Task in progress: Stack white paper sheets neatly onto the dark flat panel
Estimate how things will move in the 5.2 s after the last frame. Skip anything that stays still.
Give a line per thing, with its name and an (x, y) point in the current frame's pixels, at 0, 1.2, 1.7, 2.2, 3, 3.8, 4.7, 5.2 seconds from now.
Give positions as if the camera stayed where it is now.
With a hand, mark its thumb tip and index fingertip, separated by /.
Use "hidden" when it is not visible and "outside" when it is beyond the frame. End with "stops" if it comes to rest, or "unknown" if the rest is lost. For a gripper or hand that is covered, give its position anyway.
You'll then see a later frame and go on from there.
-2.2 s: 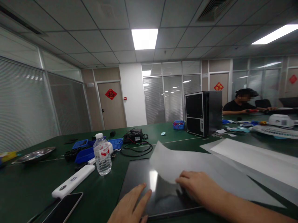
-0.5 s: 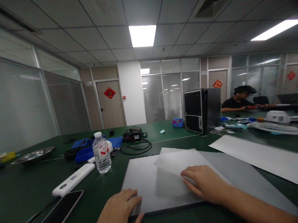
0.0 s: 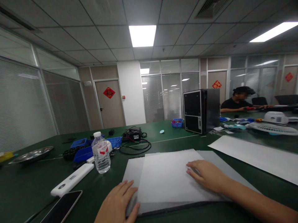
translucent white sheet: (189, 177) (174, 179) (174, 179) (174, 179) hidden hidden hidden hidden
translucent white sheet: (261, 157) (261, 157) (269, 161) (208, 172) (173, 179) (172, 179) (172, 179) hidden
opaque white paper sheet: (261, 157) (261, 157) (261, 157) (261, 157) (261, 157) (268, 162) (183, 177) (172, 182)
left hand: (136, 205)/(138, 190) (125, 194)/(127, 179) (132, 196)/(132, 180) (132, 194)/(131, 180) (133, 193)/(132, 178) unknown
right hand: (188, 170)/(188, 168) (211, 153)/(210, 148) (221, 152)/(220, 152) (189, 173)/(188, 168) (190, 175)/(186, 173) (223, 153)/(223, 156) (194, 162)/(192, 160) (188, 177)/(190, 177)

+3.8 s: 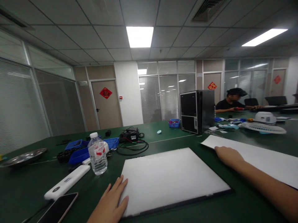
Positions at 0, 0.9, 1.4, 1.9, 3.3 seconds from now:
opaque white paper sheet: (256, 159) (178, 175) (167, 179) (165, 176) (166, 174)
right hand: (216, 151)/(217, 154) (190, 160)/(188, 159) (184, 175)/(185, 176) (182, 178)/(182, 177) (199, 155)/(196, 148)

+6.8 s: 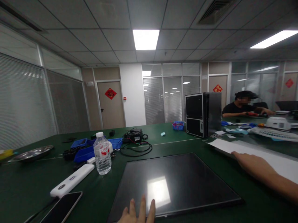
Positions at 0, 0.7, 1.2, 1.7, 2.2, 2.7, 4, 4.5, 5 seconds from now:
translucent white sheet: hidden hidden hidden hidden hidden (270, 162) (270, 162) (223, 164) (172, 166)
translucent white sheet: hidden (260, 158) (260, 158) (272, 162) (266, 162) (188, 178) (171, 176) stops
opaque white paper sheet: (261, 158) (180, 174) (174, 179) stops
right hand: (239, 159)/(232, 155) (170, 204)/(164, 200) (211, 157)/(209, 157) (240, 156)/(241, 158) (229, 153)/(223, 147) (195, 180)/(188, 175) unknown

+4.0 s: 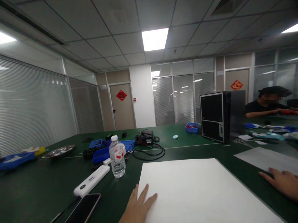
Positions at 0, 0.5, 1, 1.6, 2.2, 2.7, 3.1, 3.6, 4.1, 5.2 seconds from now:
translucent white sheet: hidden hidden (273, 164) (273, 164) (273, 164) (273, 164) (282, 178) outside (253, 205) (211, 212)
translucent white sheet: (275, 164) (243, 174) (201, 187) (199, 196) (219, 206) outside outside outside outside hidden
left hand: outside/(156, 197) (159, 218)/(156, 197) (149, 212)/(152, 191) outside/(158, 199) (149, 193)/(150, 190) (152, 209)/(151, 195) (160, 218)/(152, 195) outside/(157, 200) outside/(156, 198) outside/(158, 203)

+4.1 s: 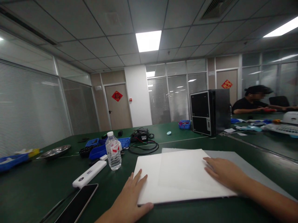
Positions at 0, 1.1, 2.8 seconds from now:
translucent white sheet: (217, 172) (181, 174) (184, 170)
opaque white paper sheet: (181, 175) (181, 175) (185, 170)
right hand: (205, 167)/(203, 159) (204, 198)/(189, 178) (218, 151)/(215, 150)

